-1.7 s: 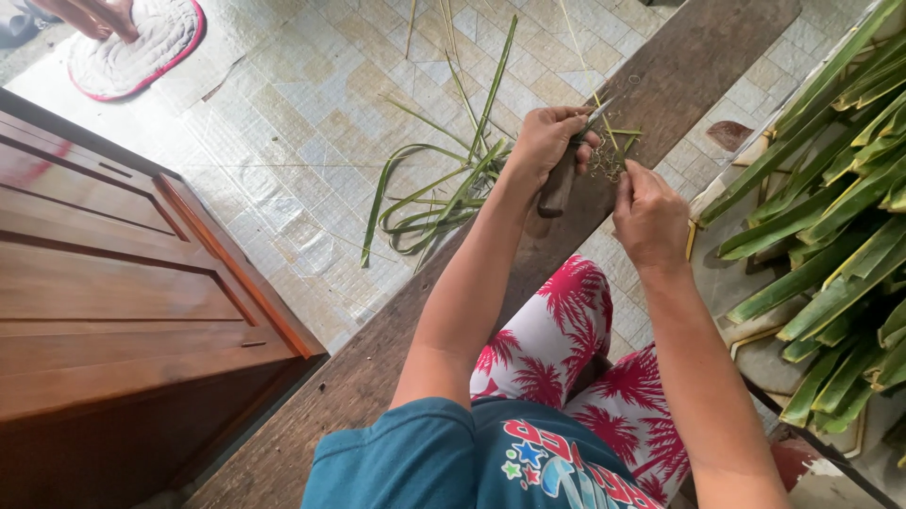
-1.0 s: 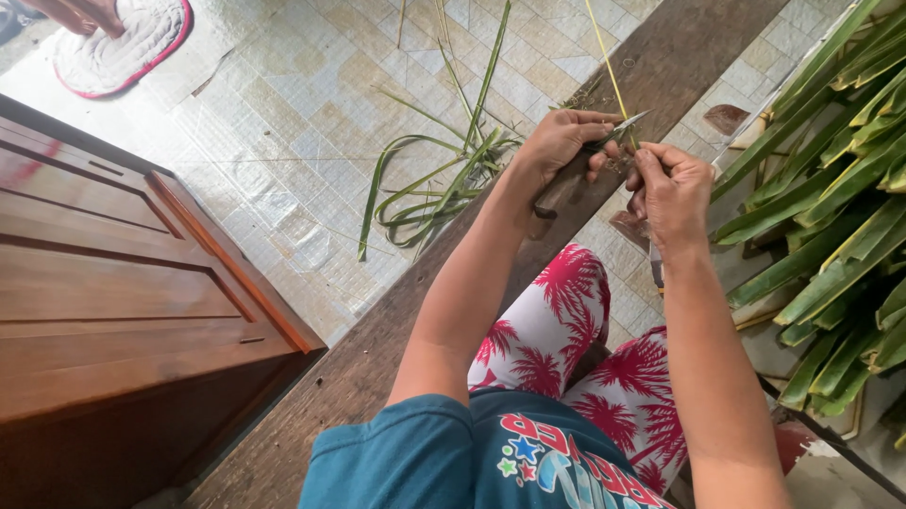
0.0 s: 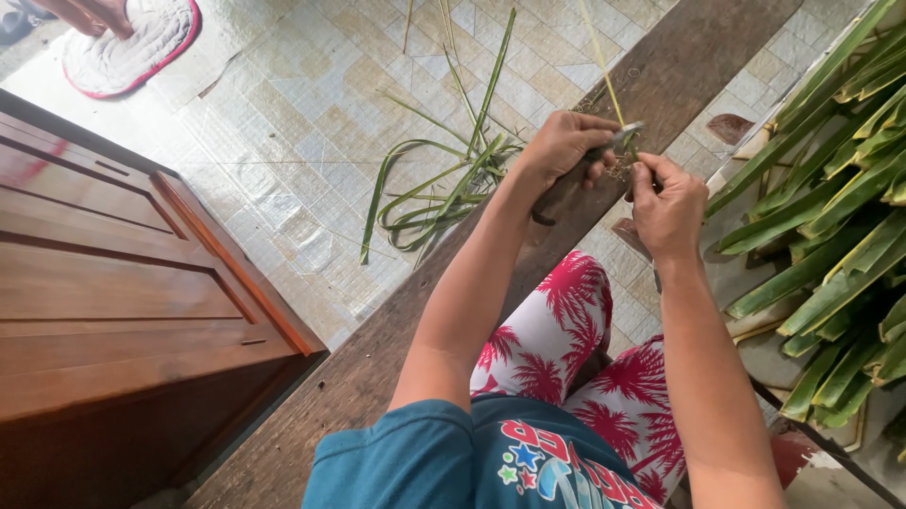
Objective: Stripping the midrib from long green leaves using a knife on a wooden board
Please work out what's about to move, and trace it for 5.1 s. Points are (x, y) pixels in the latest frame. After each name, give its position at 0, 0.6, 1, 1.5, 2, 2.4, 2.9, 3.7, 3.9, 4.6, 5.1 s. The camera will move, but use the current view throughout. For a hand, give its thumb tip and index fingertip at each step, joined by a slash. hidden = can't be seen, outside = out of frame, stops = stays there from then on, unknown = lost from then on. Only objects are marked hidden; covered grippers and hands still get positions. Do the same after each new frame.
small knife with dark handle: (585, 164) (583, 159) (594, 162) (603, 166) (590, 161) (576, 138) (602, 170) (568, 139) (590, 159) (575, 139) (586, 161)
thin yellow-green leaf midrib: (607, 79) (603, 82) (621, 76) (644, 77) (622, 78) (612, 80) (631, 78) (607, 79) (618, 74) (604, 80) (606, 77)
left hand: (604, 132)/(614, 124) (598, 128)/(608, 117) (617, 133)/(628, 121) (629, 138)/(639, 125) (614, 129)/(621, 121) (585, 98)/(597, 88) (624, 143)/(633, 134) (576, 99)/(586, 89) (609, 128)/(618, 119) (583, 102)/(584, 93) (603, 126)/(609, 117)
right hand: (639, 165)/(630, 158) (643, 164)/(632, 160) (652, 154)/(642, 149) (648, 148)/(635, 147) (639, 157)/(631, 152) (632, 165)/(626, 157) stops

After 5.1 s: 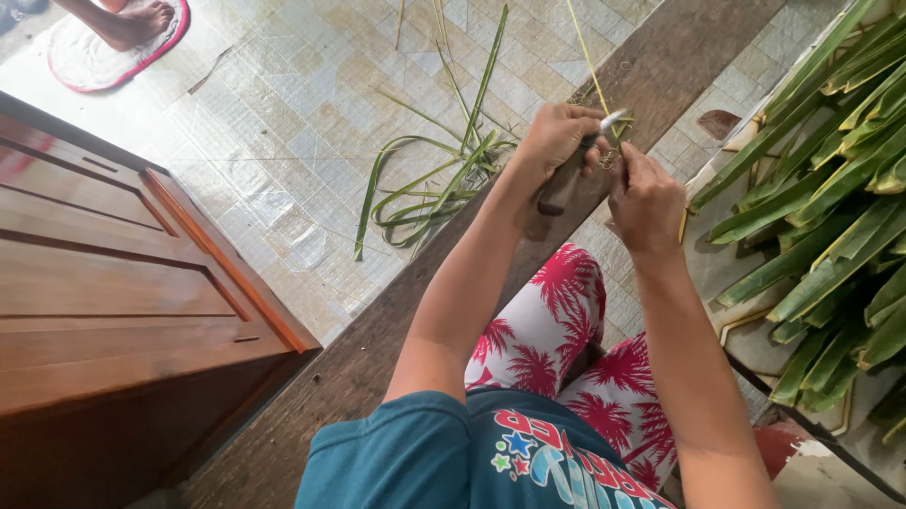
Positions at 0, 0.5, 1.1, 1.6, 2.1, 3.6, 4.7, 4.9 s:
small knife with dark handle: (576, 157) (590, 163) (580, 155) (572, 152) (595, 163) (568, 150) (538, 112) (552, 127)
thin yellow-green leaf midrib: (593, 73) (623, 74) (619, 76) (597, 80) (603, 75) (585, 82) (602, 87) (671, 76)
left hand: (592, 122)/(598, 113) (611, 137)/(624, 126) (602, 123)/(616, 113) (592, 117)/(598, 111) (614, 135)/(624, 126) (590, 118)/(600, 115) (531, 70)/(533, 50) (562, 81)/(569, 79)
right hand: (621, 158)/(622, 147) (641, 148)/(635, 143) (640, 151)/(635, 146) (632, 154)/(625, 153) (633, 151)/(635, 141) (622, 159)/(624, 145) (631, 157)/(629, 147) (656, 147)/(655, 146)

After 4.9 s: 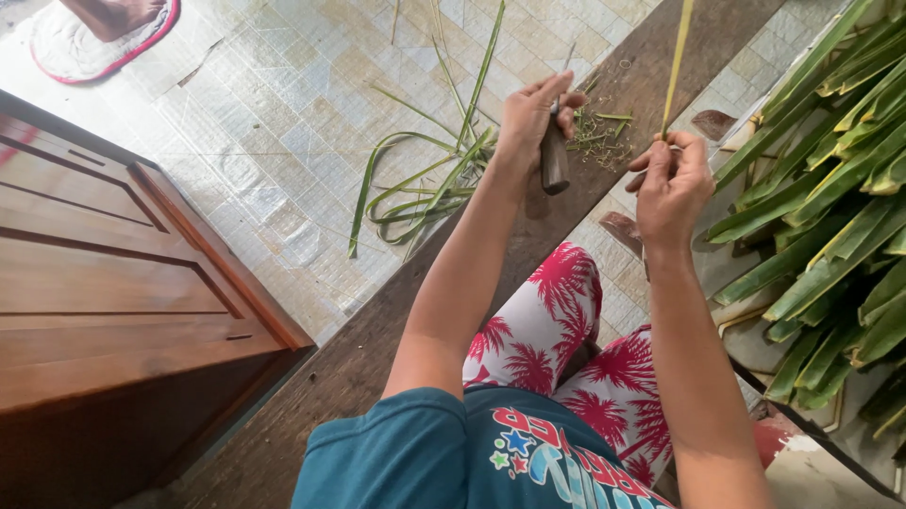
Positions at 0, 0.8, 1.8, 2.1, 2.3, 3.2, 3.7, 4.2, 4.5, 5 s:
small knife with dark handle: (553, 122) (598, 163) (578, 146) (575, 157) (580, 157) (583, 174) (574, 168) (576, 160) (570, 153) (556, 136)
thin yellow-green leaf midrib: (675, 71) (779, 226) (709, 269) (707, 303) (696, 295) (659, 281) (657, 276) (654, 280) (650, 282) (651, 288)
left hand: (564, 75)/(571, 73) (632, 122)/(651, 133) (604, 107)/(611, 108) (603, 110)/(613, 111) (610, 115)/(619, 115) (610, 141)/(622, 130) (605, 138)/(612, 128) (604, 130)/(609, 130) (597, 122)/(598, 125) (584, 100)/(583, 98)
right hand: (658, 143)/(658, 141) (673, 144)/(688, 145) (595, 198)/(584, 203) (661, 189)/(665, 170) (646, 205)/(665, 181) (640, 167)/(631, 156) (631, 172)/(621, 162) (628, 172)/(620, 161) (623, 176)/(614, 166) (619, 186)/(609, 178)

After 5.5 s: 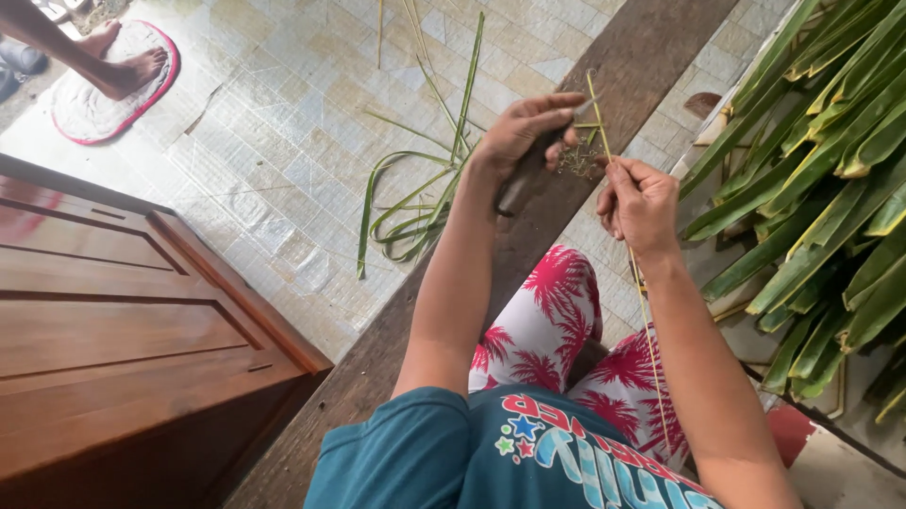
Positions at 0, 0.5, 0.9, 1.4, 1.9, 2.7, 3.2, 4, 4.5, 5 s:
small knife with dark handle: (541, 148) (557, 163) (551, 160) (529, 145) (505, 132) (567, 161) (528, 138) (561, 165) (544, 149) (555, 156)
left hand: (567, 113)/(582, 97) (583, 136)/(593, 126) (575, 129)/(580, 125) (550, 111)/(555, 104) (519, 92)/(529, 85) (594, 133)/(602, 125) (548, 102)/(561, 96) (590, 136)/(600, 132) (568, 117)/(574, 113) (581, 126)/(588, 118)
right hand: (610, 167)/(596, 162) (614, 164)/(602, 159) (608, 170)/(596, 163) (599, 175)/(585, 171) (594, 180)/(581, 174) (620, 155)/(610, 148) (595, 173)/(584, 169) (605, 166)/(602, 157) (604, 169)/(596, 161) (621, 161)/(610, 155)

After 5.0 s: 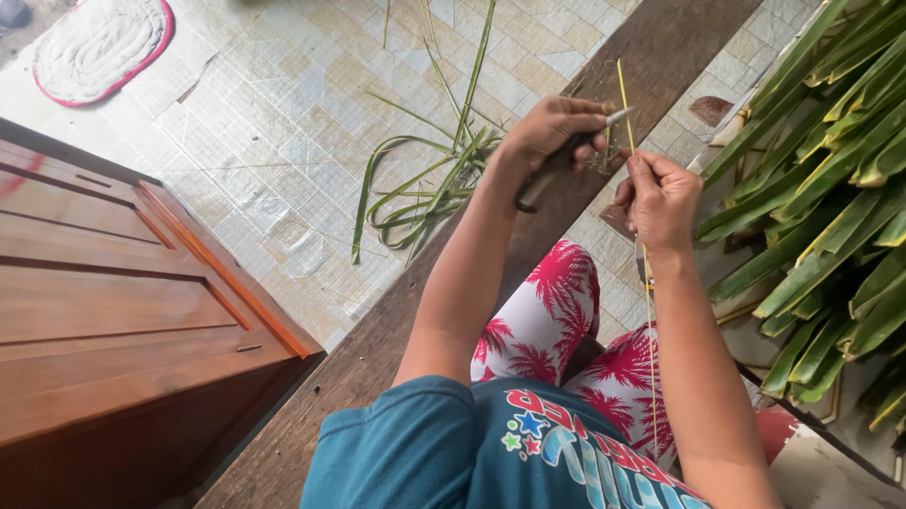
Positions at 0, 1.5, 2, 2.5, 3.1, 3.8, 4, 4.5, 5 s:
small knife with dark handle: (569, 148) (563, 147) (536, 133) (564, 148) (560, 143) (542, 140) (583, 154) (578, 155) (552, 136)
left hand: (599, 119)/(605, 111) (592, 116)/(601, 111) (564, 93)/(574, 91) (602, 113)/(617, 100) (591, 106)/(599, 100) (576, 92)/(589, 86) (614, 128)/(627, 119) (609, 125)/(616, 120) (582, 102)/(595, 100)
right hand: (638, 157)/(626, 150) (622, 163)/(617, 153) (612, 173)/(606, 161) (634, 160)/(627, 151) (631, 162)/(625, 153) (633, 162)/(619, 156) (651, 154)/(635, 148) (634, 159)/(626, 149) (626, 173)/(614, 162)

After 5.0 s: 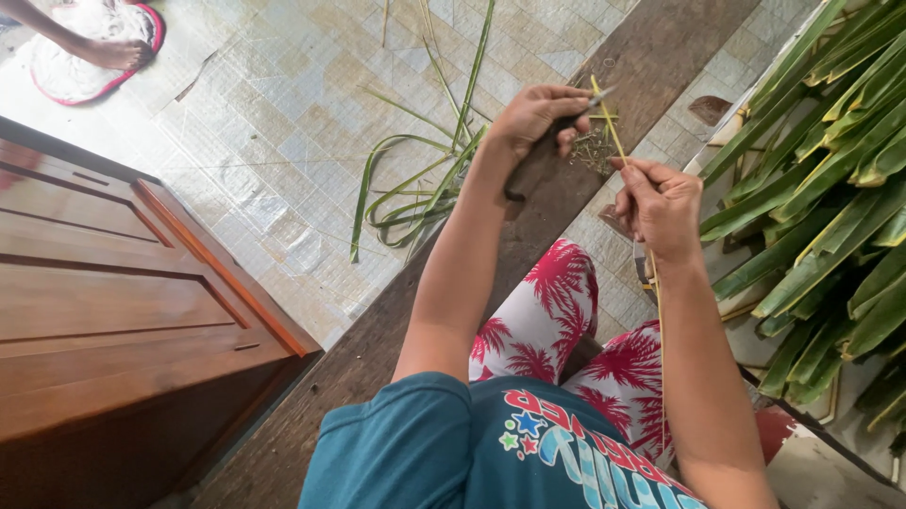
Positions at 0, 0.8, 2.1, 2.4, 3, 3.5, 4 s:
small knife with dark handle: (552, 134) (580, 158) (539, 130) (547, 136) (582, 151) (565, 136) (526, 118)
thin yellow-green leaf midrib: (655, 271) (636, 261) (647, 277) (653, 266) (657, 264) stops
left hand: (583, 100)/(595, 99) (613, 132)/(616, 127) (566, 93)/(572, 97) (583, 97)/(596, 87) (614, 124)/(617, 123) (596, 105)/(603, 108) (550, 72)/(560, 73)
right hand: (627, 171)/(615, 161) (624, 161)/(614, 149) (611, 177)/(600, 169) (629, 162)/(614, 161) (642, 159)/(630, 156) (630, 168)/(617, 163) (631, 172)/(616, 169)

